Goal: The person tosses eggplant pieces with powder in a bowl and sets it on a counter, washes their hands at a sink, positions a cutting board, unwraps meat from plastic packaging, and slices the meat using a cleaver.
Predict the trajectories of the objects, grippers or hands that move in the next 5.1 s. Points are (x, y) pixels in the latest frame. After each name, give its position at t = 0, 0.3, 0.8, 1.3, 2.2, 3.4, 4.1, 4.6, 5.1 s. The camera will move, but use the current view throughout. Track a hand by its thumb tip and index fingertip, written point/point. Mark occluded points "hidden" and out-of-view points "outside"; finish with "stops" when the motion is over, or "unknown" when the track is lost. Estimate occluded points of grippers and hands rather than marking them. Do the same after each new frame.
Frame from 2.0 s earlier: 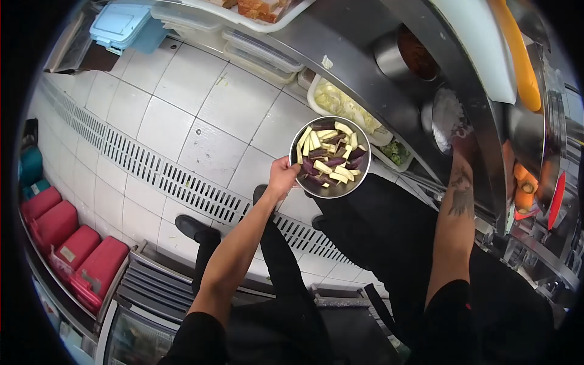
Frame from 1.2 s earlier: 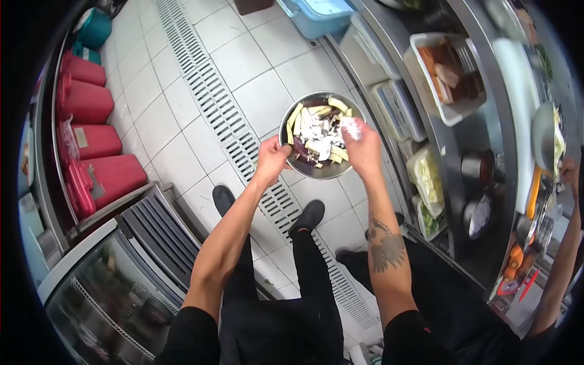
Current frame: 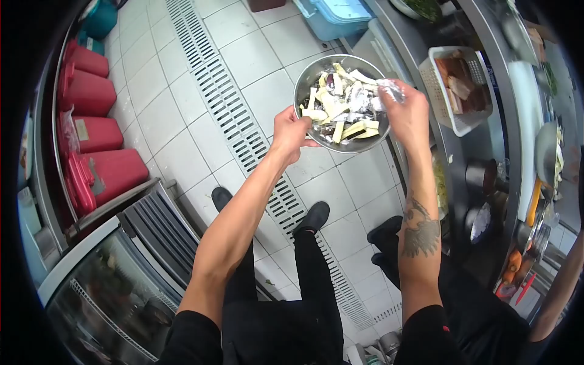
large steel bowl of eggplant strips: (343, 103) (400, 122) (415, 150) (427, 148) (383, 151) (336, 102) (374, 124) (389, 133) (393, 128)
left hand: (310, 119)/(313, 114) (353, 130)/(352, 125) (381, 158)/(382, 149) (398, 160)/(400, 151) (359, 158)/(361, 150) (300, 126)/(301, 113) (346, 138)/(349, 127) (359, 150)/(361, 136) (362, 142)/(363, 130)
right hand: (382, 89)/(385, 84) (470, 156)/(464, 148) (495, 219)/(494, 216) (484, 219)/(485, 220) (391, 132)/(391, 124) (390, 70)/(388, 56) (418, 109)/(421, 93) (466, 148)/(464, 143) (467, 187)/(466, 183)

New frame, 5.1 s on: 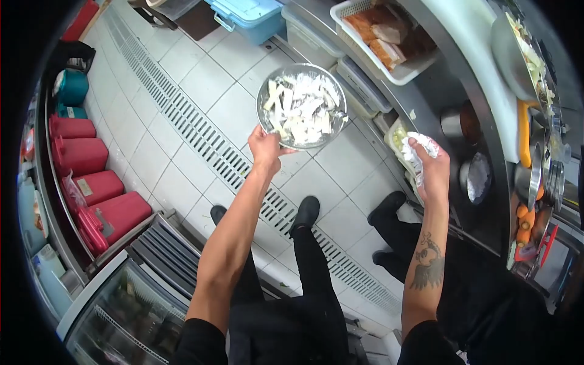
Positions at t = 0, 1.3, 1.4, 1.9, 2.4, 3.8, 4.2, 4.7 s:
large steel bowl of eggplant strips: (302, 106) hidden hidden (516, 10) (522, 16) stops
small steel bowl of eggplant strips: hidden (543, 158) (543, 158) (543, 158) (543, 158) (543, 158) (543, 158) (564, 170)
right hand: (412, 140)/(411, 135) (473, 266)/(471, 261) (478, 266)/(476, 262) (475, 332)/(471, 326) (512, 269)/(509, 262) (472, 276)/(470, 270) (465, 280)/(463, 274) (471, 276)/(470, 269)

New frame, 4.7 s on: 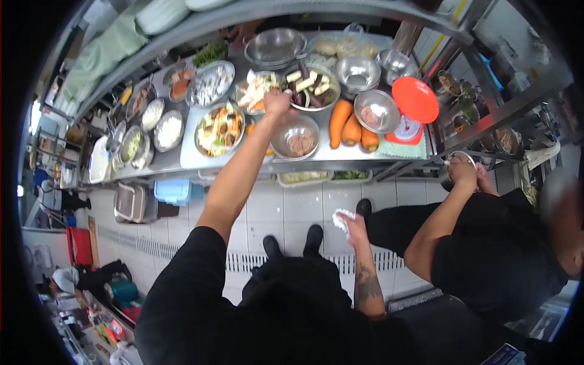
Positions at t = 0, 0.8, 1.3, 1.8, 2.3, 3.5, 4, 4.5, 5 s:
small steel bowl of eggplant strips: (309, 87) (274, 222) (311, 189) (262, 206) (195, 238) (161, 260) (165, 256) (169, 255) (171, 256)
left hand: (290, 91)/(288, 93) (260, 228)/(262, 224) (297, 192)/(296, 194) (249, 213)/(251, 210) (192, 248)/(192, 245) (166, 271)/(163, 269) (169, 266)/(165, 262) (171, 264)/(168, 261) (174, 266)/(172, 263)
right hand: (339, 213)/(338, 210) (357, 137)/(357, 137) (360, 129)/(361, 129) (254, 207)/(248, 199) (193, 243)/(182, 238) (178, 238)/(179, 236) (188, 232)/(188, 230) (193, 230)/(193, 228) (197, 230)/(197, 228)

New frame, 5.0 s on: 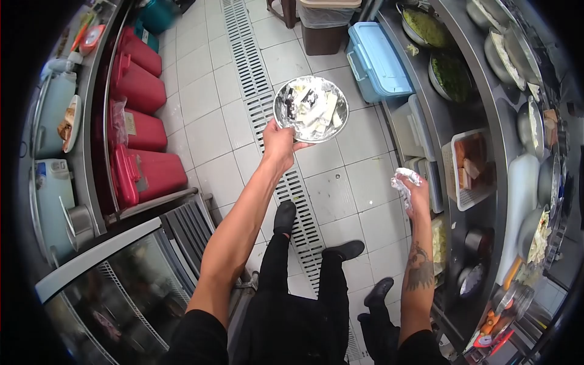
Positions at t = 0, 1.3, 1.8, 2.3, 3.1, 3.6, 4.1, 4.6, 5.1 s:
small steel bowl of eggplant strips: (311, 109) (331, 107) (332, 109) (334, 115) (318, 33) (556, 128) (568, 178) (563, 186) (563, 186)
left hand: (295, 128)/(295, 116) (310, 128)/(308, 112) (314, 130)/(311, 115) (312, 141)/(311, 120) (267, 90)/(258, 54) (541, 108)/(537, 96) (567, 164)/(568, 160) (555, 254)/(555, 252) (440, 324)/(449, 321)
right hand: (399, 174)/(398, 169) (410, 193)/(409, 188) (413, 198)/(412, 193) (414, 224)/(414, 218) (396, 326)/(392, 322) (384, 328)/(385, 322) (337, 325)/(338, 318) (272, 317)/(281, 311) outside

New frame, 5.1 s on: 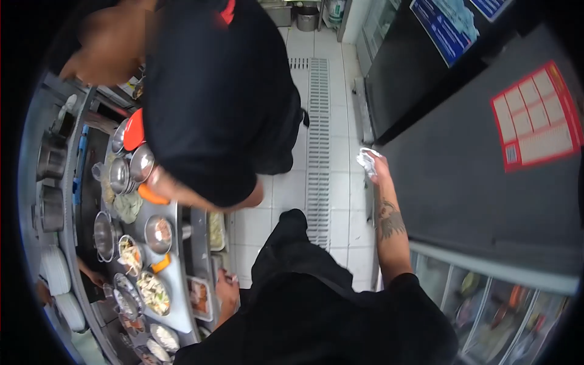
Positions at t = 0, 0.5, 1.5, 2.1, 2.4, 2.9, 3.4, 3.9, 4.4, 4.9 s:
left hand: (235, 276)/(226, 270) (235, 59)/(235, 57) (268, 42)/(268, 45) outside outside outside outside outside outside outside
right hand: (366, 149)/(362, 148) (364, 43)/(360, 43) outside outside outside outside outside outside outside outside

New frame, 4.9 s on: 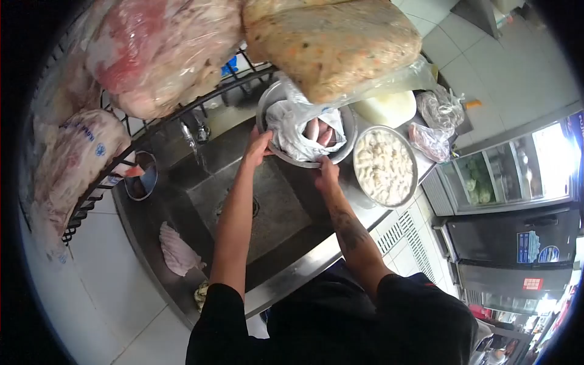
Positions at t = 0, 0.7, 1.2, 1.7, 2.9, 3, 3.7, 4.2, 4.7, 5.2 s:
steel bowl with white plastic bag of meat: (306, 125) (264, 200) (270, 212) stops
steel bowl of pale meat pieces: (385, 166) (385, 166) (385, 166) (385, 166) (377, 163) (360, 160) (336, 140) (312, 120) (318, 125) (318, 125)
left hand: (273, 129)/(269, 121) (244, 237)/(235, 223) (258, 233)/(249, 223) (193, 169)/(197, 164) (360, 198)/(350, 197) (347, 191)/(337, 189) (287, 159)/(280, 159) (267, 124)/(264, 123) (239, 113)/(234, 116) (188, 144)/(191, 146)
right hand: (320, 154)/(321, 154) (294, 223)/(294, 222) (287, 225)/(283, 223) (182, 154)/(182, 155) (392, 177)/(389, 180) (389, 176)/(385, 180) (350, 136)/(346, 133) (376, 117)/(376, 116) (263, 144)/(259, 139) (198, 149)/(194, 149)

